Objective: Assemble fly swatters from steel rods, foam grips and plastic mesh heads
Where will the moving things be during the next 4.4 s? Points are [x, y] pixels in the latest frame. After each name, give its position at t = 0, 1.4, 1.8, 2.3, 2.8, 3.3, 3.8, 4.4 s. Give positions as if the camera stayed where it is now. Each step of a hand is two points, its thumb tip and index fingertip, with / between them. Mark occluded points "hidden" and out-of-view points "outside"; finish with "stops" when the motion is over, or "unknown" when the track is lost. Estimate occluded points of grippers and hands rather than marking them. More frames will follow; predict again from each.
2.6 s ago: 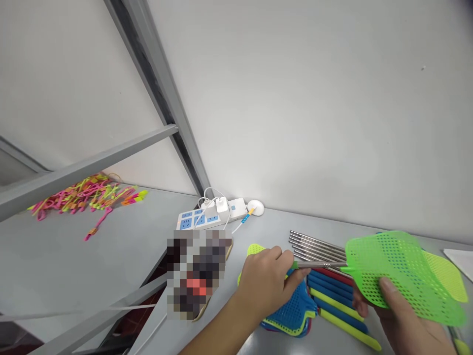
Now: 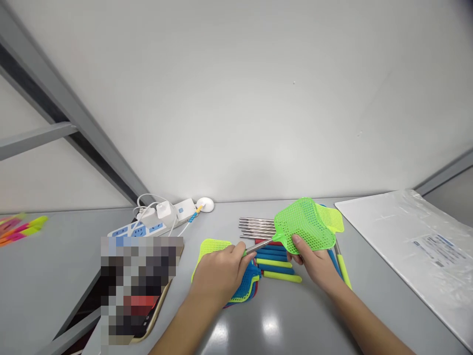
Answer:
green telescopic fly swatter: [277, 238] [293, 258] [317, 272] [334, 289] [334, 292] [366, 342] outside hidden
left hand: [248, 253]/[239, 261] [268, 275]/[262, 282] [244, 287]/[234, 303] [227, 299]/[223, 310] [229, 338]/[222, 331] [213, 336]/[246, 333] outside unknown
right hand: [294, 236]/[298, 257] [291, 256]/[290, 281] [341, 256]/[344, 279] [351, 269]/[349, 302] [382, 282]/[373, 314] [416, 300]/[420, 342] outside outside

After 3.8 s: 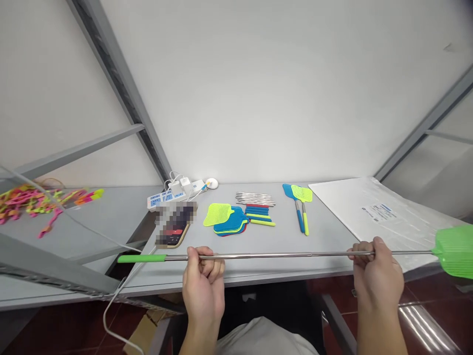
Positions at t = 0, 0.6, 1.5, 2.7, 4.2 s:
green telescopic fly swatter: [303, 254] [361, 290] [366, 288] [340, 298] [284, 280]
left hand: [194, 249]/[210, 257] [218, 269]/[229, 272] [193, 269]/[208, 283] [207, 267]/[220, 282] [165, 271]/[176, 289]
right hand: [373, 240]/[377, 263] [332, 265]/[316, 271] [341, 267]/[329, 277] [280, 292]/[282, 286] [335, 272]/[311, 251]

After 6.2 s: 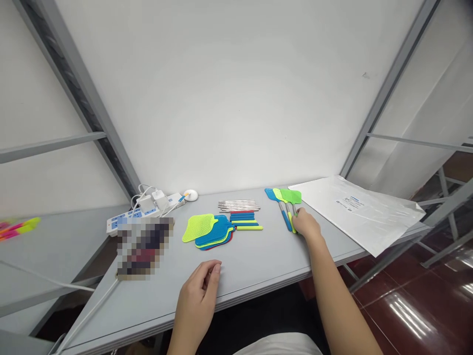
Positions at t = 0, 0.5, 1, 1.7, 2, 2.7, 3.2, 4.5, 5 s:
yellow foam grip: [250, 228] [250, 228] [252, 231] [252, 235] [248, 258] [217, 273] [234, 270] hidden hidden
telescopic steel rod: hidden hidden [238, 202] [238, 202] [243, 184] [257, 226] [245, 235] [255, 217] [255, 224]
left hand: [219, 268]/[221, 268] [229, 263]/[233, 263] [257, 250]/[249, 238] [252, 248]/[250, 238] [247, 263]/[247, 262] [216, 275]/[225, 268] [235, 268]/[243, 263] [257, 247]/[264, 248] [256, 249]/[265, 248]

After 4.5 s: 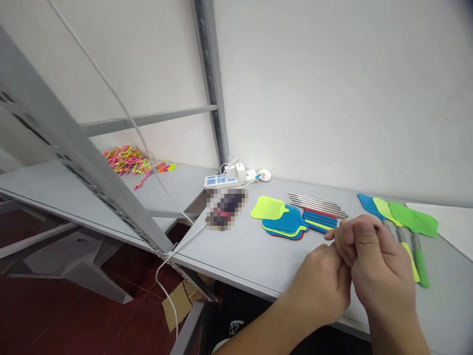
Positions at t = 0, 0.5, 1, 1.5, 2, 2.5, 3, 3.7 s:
yellow foam grip: hidden hidden hidden [320, 263] [239, 236] [242, 237] [323, 266] [352, 272]
telescopic steel rod: [375, 227] [370, 237] [373, 241] [332, 240] [256, 216] [260, 218] [347, 266] [368, 276]
yellow mesh swatter head: [268, 208] [268, 208] [268, 208] [268, 208] [257, 208] [290, 180] [467, 266] outside
left hand: [354, 265]/[363, 272] [347, 265]/[359, 270] [349, 273]/[356, 266] [328, 260]/[332, 278] [253, 230]/[255, 243] [259, 232]/[259, 246] [335, 274]/[331, 285] [355, 280]/[351, 285]
right hand: [358, 223]/[348, 246] [352, 231]/[342, 251] [357, 234]/[352, 256] [356, 224]/[318, 223] [250, 221]/[253, 191] [274, 192]/[283, 160] outside outside

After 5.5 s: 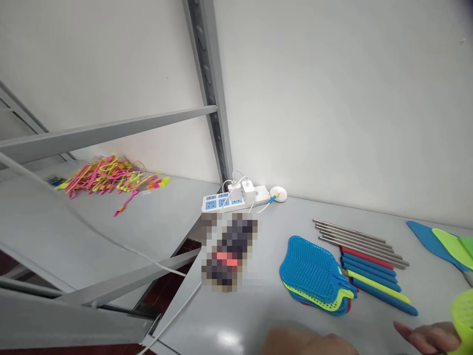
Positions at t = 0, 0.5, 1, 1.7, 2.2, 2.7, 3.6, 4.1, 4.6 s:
yellow foam grip: hidden hidden hidden hidden outside outside [246, 340] [207, 317] outside

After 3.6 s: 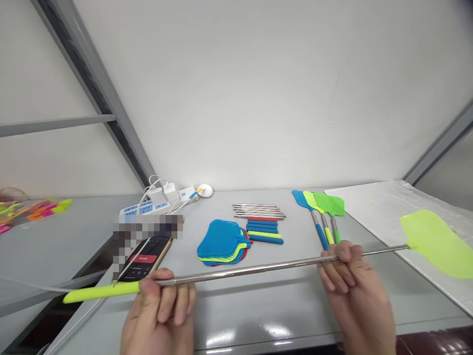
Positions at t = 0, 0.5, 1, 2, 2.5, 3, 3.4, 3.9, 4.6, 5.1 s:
yellow foam grip: [103, 292] [67, 295] [85, 300] [79, 293] [77, 289] [186, 289] [196, 285] [178, 291] [216, 295] [175, 286]
telescopic steel rod: [270, 266] [270, 271] [292, 274] [234, 281] [262, 281] [342, 275] [341, 276] [334, 281] [352, 290] [310, 281]
yellow mesh swatter head: [441, 244] [455, 235] outside outside outside outside outside outside [470, 268] [460, 272]
left hand: [161, 273]/[174, 275] [118, 279]/[123, 286] [161, 280]/[185, 281] [191, 270]/[210, 275] [207, 269]/[220, 274] [181, 270]/[193, 278] [198, 271]/[210, 278] [179, 272]/[193, 284] [216, 279]/[234, 300] [177, 269]/[189, 285]
right hand: [345, 247]/[337, 263] [418, 248]/[421, 260] [343, 258]/[328, 272] [398, 267]/[387, 280] [436, 264]/[425, 269] [390, 257]/[382, 272] [402, 263]/[392, 283] [351, 269]/[339, 274] [284, 291]/[281, 294] [332, 289]/[318, 281]

